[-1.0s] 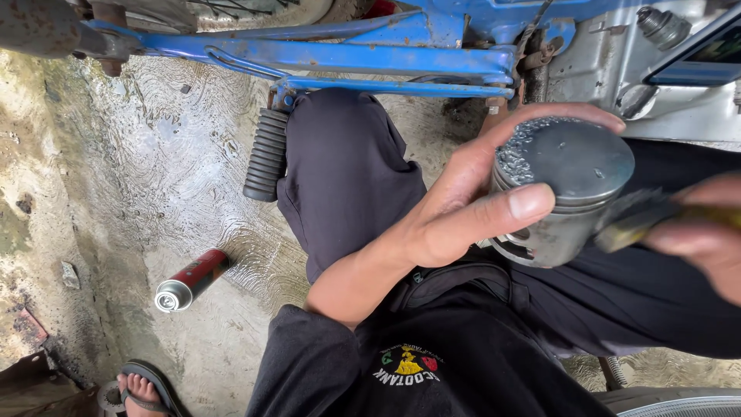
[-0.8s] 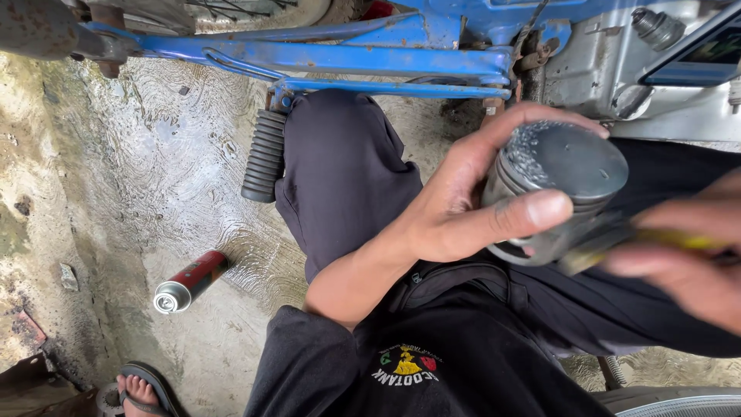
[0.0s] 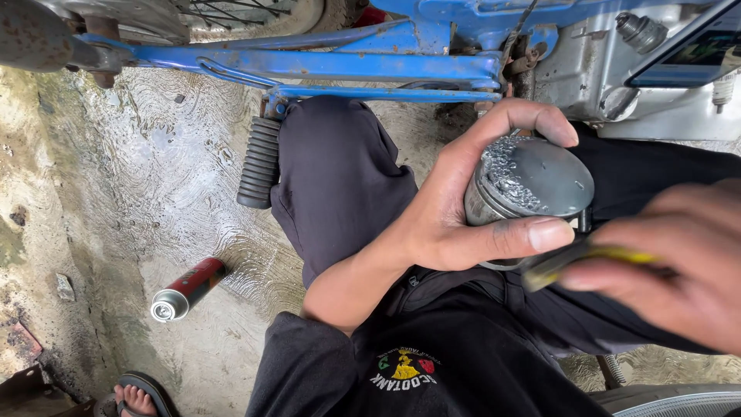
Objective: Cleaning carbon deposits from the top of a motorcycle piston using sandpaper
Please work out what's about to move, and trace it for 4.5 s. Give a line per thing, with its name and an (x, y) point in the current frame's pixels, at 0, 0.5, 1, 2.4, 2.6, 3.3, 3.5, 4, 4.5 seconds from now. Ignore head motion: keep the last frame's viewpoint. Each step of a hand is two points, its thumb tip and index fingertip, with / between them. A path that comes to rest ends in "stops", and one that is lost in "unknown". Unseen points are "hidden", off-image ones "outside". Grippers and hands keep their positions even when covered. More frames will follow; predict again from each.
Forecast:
yellow-handled wire brush: (593, 253) (575, 258) (613, 235) (604, 246) (625, 239) (588, 255) (590, 254) (615, 248) (627, 246)
left hand: (555, 232)/(565, 137) (553, 227)/(566, 138) (547, 221)/(562, 136) (548, 225)/(568, 142) (553, 229)/(573, 144) (554, 227)/(571, 141) (556, 230)/(575, 145) stops
right hand: (569, 274)/(587, 243) (559, 277)/(579, 246) (593, 250)/(611, 236) (591, 262)/(615, 225) (594, 264)/(604, 240) (569, 279)/(599, 241) (575, 275)/(602, 235) (591, 270)/(608, 235) (598, 270)/(615, 233)

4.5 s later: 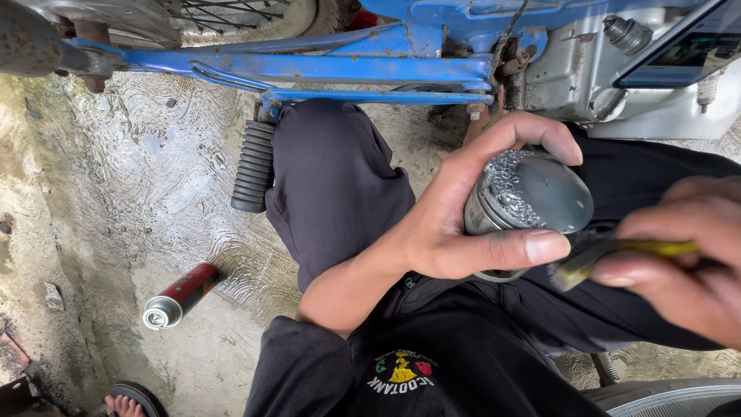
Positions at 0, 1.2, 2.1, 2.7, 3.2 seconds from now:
yellow-handled wire brush: (618, 247) (564, 267) (580, 257) (602, 248) (580, 259)
left hand: (553, 240)/(568, 153) (549, 233)/(565, 149) (542, 225)/(556, 141) (536, 226)/(553, 143) (533, 222)/(552, 141)
right hand: (590, 271)/(606, 234) (551, 285)/(572, 256) (559, 279)/(578, 248) (564, 277)/(584, 242) (547, 283)/(565, 259)

